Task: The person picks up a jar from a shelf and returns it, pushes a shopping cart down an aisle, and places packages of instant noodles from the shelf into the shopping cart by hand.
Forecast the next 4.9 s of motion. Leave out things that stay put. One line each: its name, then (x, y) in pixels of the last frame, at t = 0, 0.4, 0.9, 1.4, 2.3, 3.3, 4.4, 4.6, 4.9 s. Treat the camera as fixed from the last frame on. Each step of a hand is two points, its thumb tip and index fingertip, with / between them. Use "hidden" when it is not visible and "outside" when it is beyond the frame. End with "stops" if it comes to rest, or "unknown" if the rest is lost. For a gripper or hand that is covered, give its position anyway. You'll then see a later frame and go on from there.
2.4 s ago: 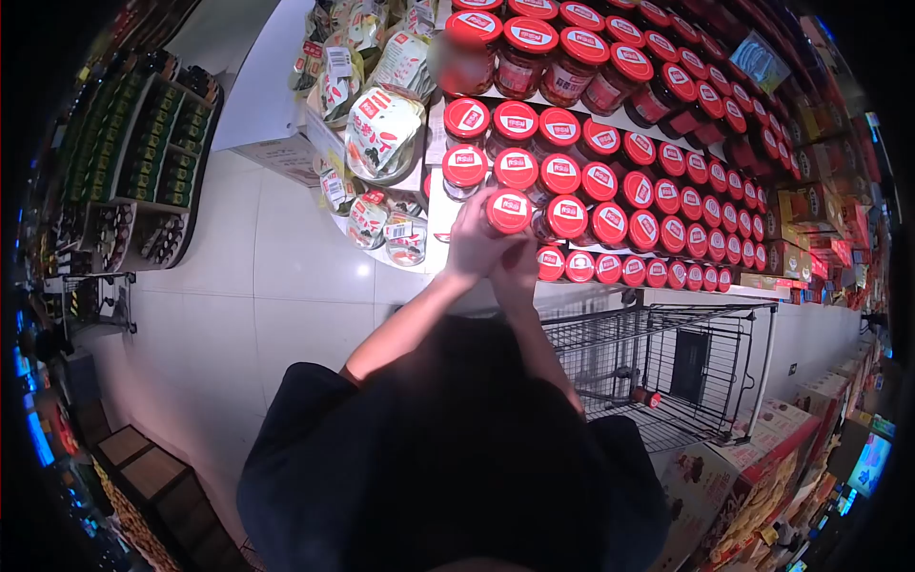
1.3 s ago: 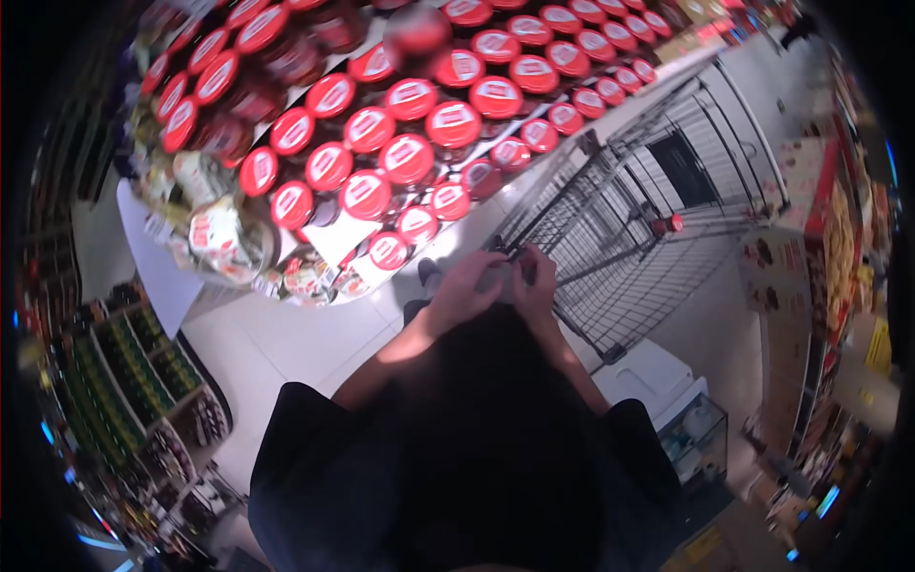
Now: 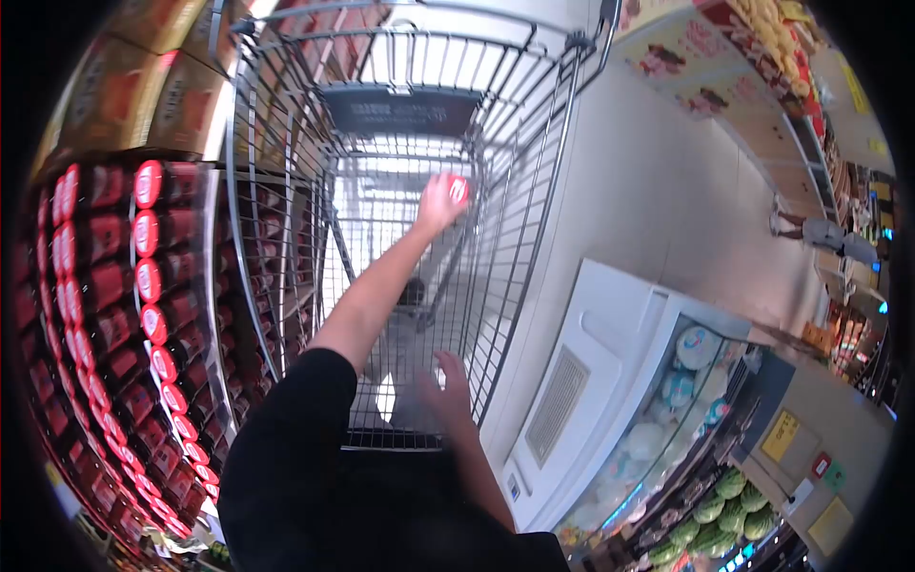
red-lidded jar of chili sauce: (453, 193) (353, 356) (264, 540) outside outside outside (195, 537) stops
left hand: (465, 202)/(450, 173) (369, 360)/(342, 326) (264, 563)/(240, 546) outside outside outside (198, 535)/(192, 541) stops
right hand: (426, 373)/(437, 353) (388, 415)/(401, 390) (288, 528)/(270, 526) outside/(247, 571) outside/(222, 570) (211, 569)/(209, 561) (209, 523)/(209, 521) (210, 526)/(211, 523) (219, 533)/(221, 530)

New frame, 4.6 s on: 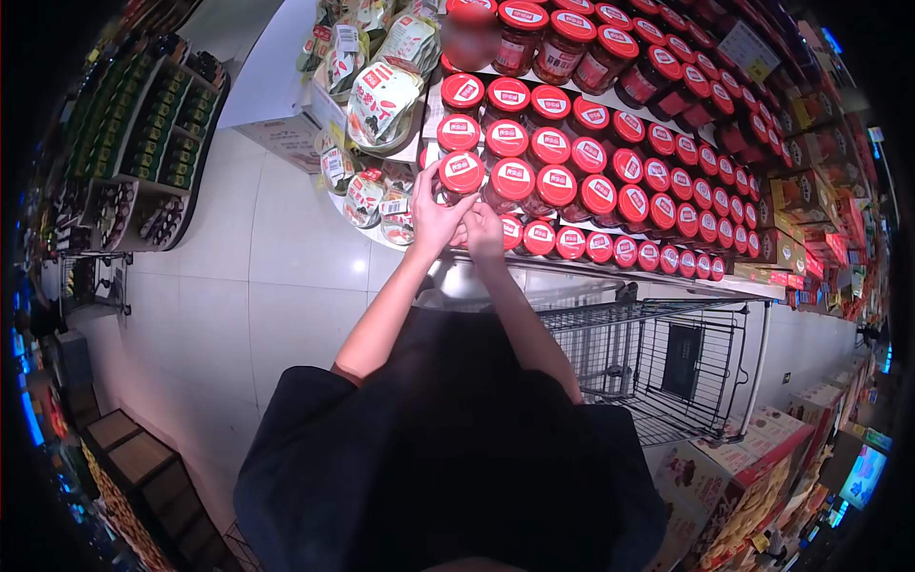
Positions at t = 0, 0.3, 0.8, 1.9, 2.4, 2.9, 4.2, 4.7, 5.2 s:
left hand: (474, 195)/(441, 161) (478, 196)/(444, 159) (447, 217)/(415, 193) (477, 192)/(439, 156) (477, 195)/(437, 158) (484, 207)/(430, 161) (439, 356)/(442, 343) (473, 394)/(477, 388) (537, 424)/(533, 422)
right hand: (464, 208)/(459, 207) (467, 228)/(465, 229) (475, 257)/(471, 256) (453, 291)/(451, 293) (467, 305)/(466, 305) (476, 314)/(474, 318) (441, 329)/(444, 337) (482, 384)/(476, 393) (541, 449)/(534, 445)

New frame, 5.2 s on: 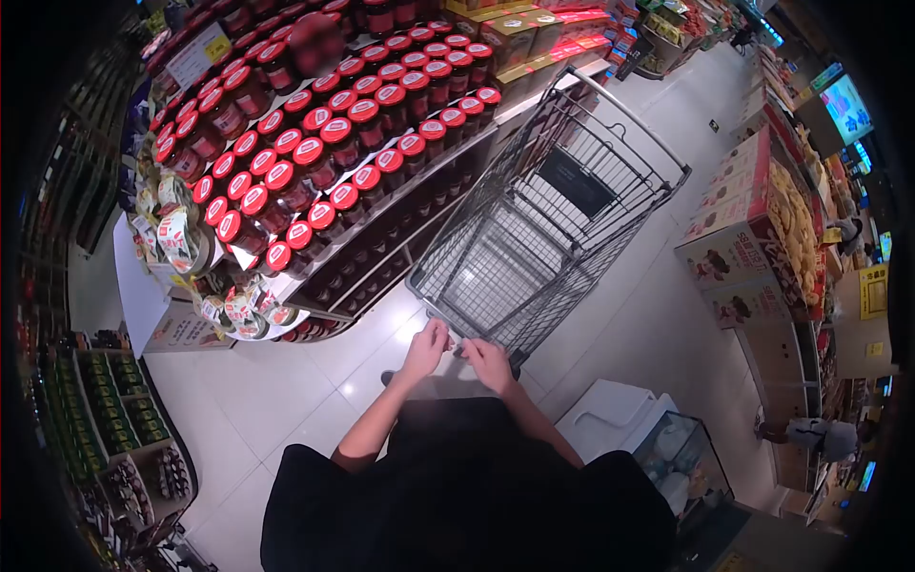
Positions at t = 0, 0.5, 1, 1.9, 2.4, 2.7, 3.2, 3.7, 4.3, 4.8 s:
wire shopping cart: (532, 236) (532, 236) (532, 236) (526, 229) (532, 245) (531, 243) (536, 259) (530, 288) (517, 319) (494, 347)
left hand: (444, 328)/(445, 331) (520, 315)/(517, 325) (542, 312)/(524, 302) (575, 279)/(571, 287) (556, 300)/(551, 295) (601, 273)/(588, 274) (621, 274)/(610, 274) (643, 281)/(635, 308) (618, 352)/(609, 375) (594, 393)/(579, 409)
right hand: (467, 342)/(465, 347) (623, 304)/(614, 310) (665, 256)/(660, 260) (667, 152)/(669, 139) (629, 129)/(621, 110) (629, 132)/(618, 116) (644, 136)/(634, 122) (639, 167)/(629, 164) (636, 219)/(622, 219) (594, 253)/(588, 255)

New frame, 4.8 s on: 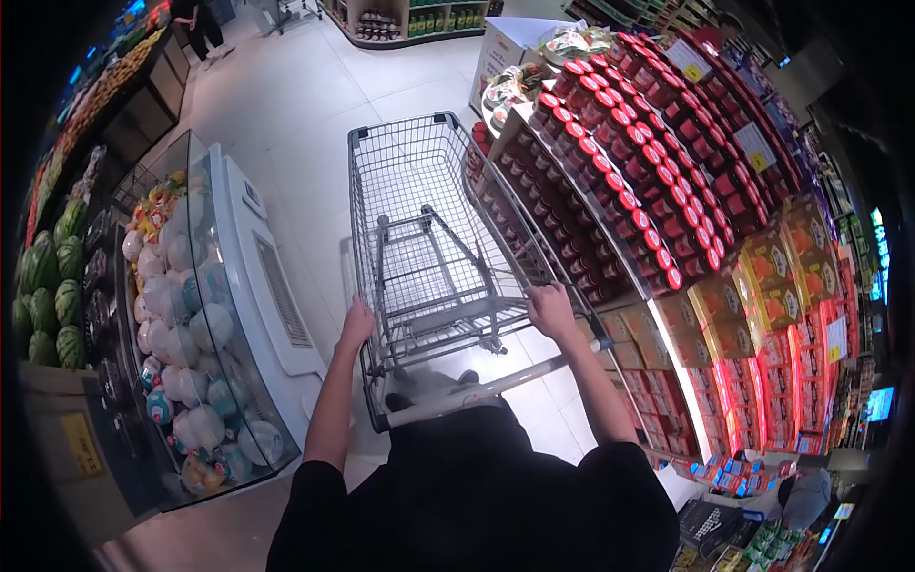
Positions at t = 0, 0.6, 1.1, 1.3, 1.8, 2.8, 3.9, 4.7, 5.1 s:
wire shopping cart: (436, 257) (426, 203) (413, 156) (407, 132) (403, 96) (409, 48) (422, 15) (456, 1) outside
left hand: (367, 308)/(357, 286) (350, 241)/(339, 240) (339, 185)/(337, 189) (334, 149)/(330, 152) (339, 97)/(334, 104) (359, 46)/(355, 52) (385, 4)/(380, 8) outside outside
right hand: (530, 301)/(528, 294) (509, 210)/(515, 183) (494, 157)/(495, 137) (481, 134)/(484, 114) (462, 99)/(471, 85) (459, 50)/(465, 45) (457, 16)/(464, 15) outside/(484, 0) (486, 2)/(497, 1)

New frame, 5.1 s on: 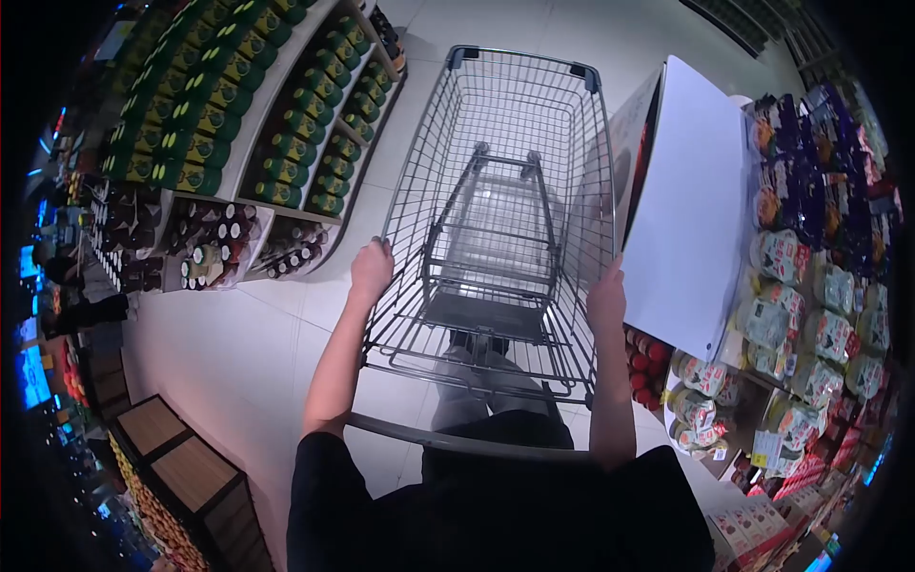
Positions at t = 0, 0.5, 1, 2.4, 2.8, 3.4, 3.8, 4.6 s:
wire shopping cart: (500, 229) (502, 124) (531, 56) outside outside outside outside outside
left hand: (387, 243)/(381, 250) (409, 119)/(401, 130) (443, 51)/(432, 61) outside outside outside outside outside
right hand: (598, 284)/(620, 256) (606, 184)/(631, 164) (625, 120)/(639, 101) (648, 26)/(664, 24) (649, 4)/(666, 3) (678, 12)/(690, 11) (704, 16)/(713, 18) (733, 23)/(736, 27)

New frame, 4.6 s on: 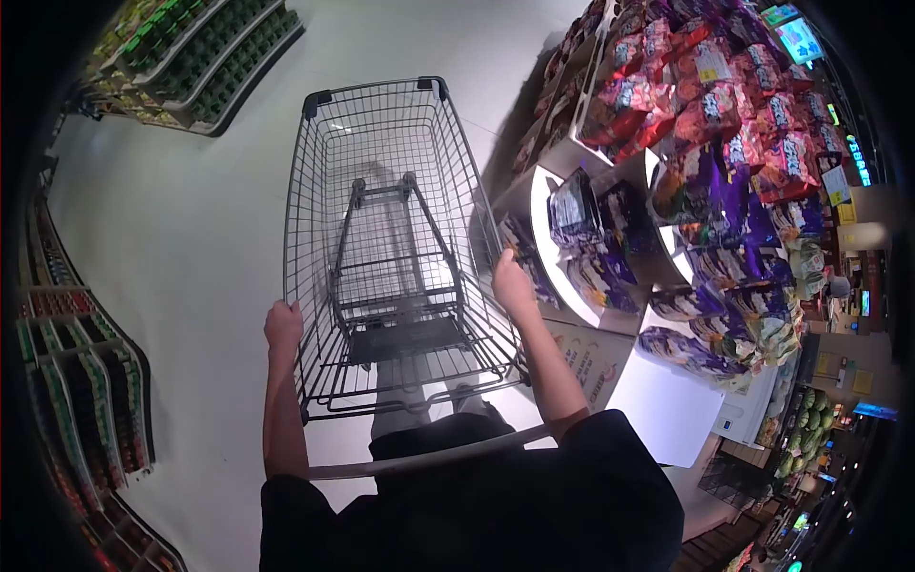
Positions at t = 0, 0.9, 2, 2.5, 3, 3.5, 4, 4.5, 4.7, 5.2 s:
wire shopping cart: (393, 255) (410, 102) (455, 0) outside outside outside outside stops
left hand: (294, 298)/(288, 309) (315, 116)/(304, 126) (383, 1)/(373, 7) outside outside outside outside stops
right hand: (504, 267)/(508, 261) (501, 141)/(506, 137) (514, 27)/(522, 28) outside outside outside outside outside outside outside

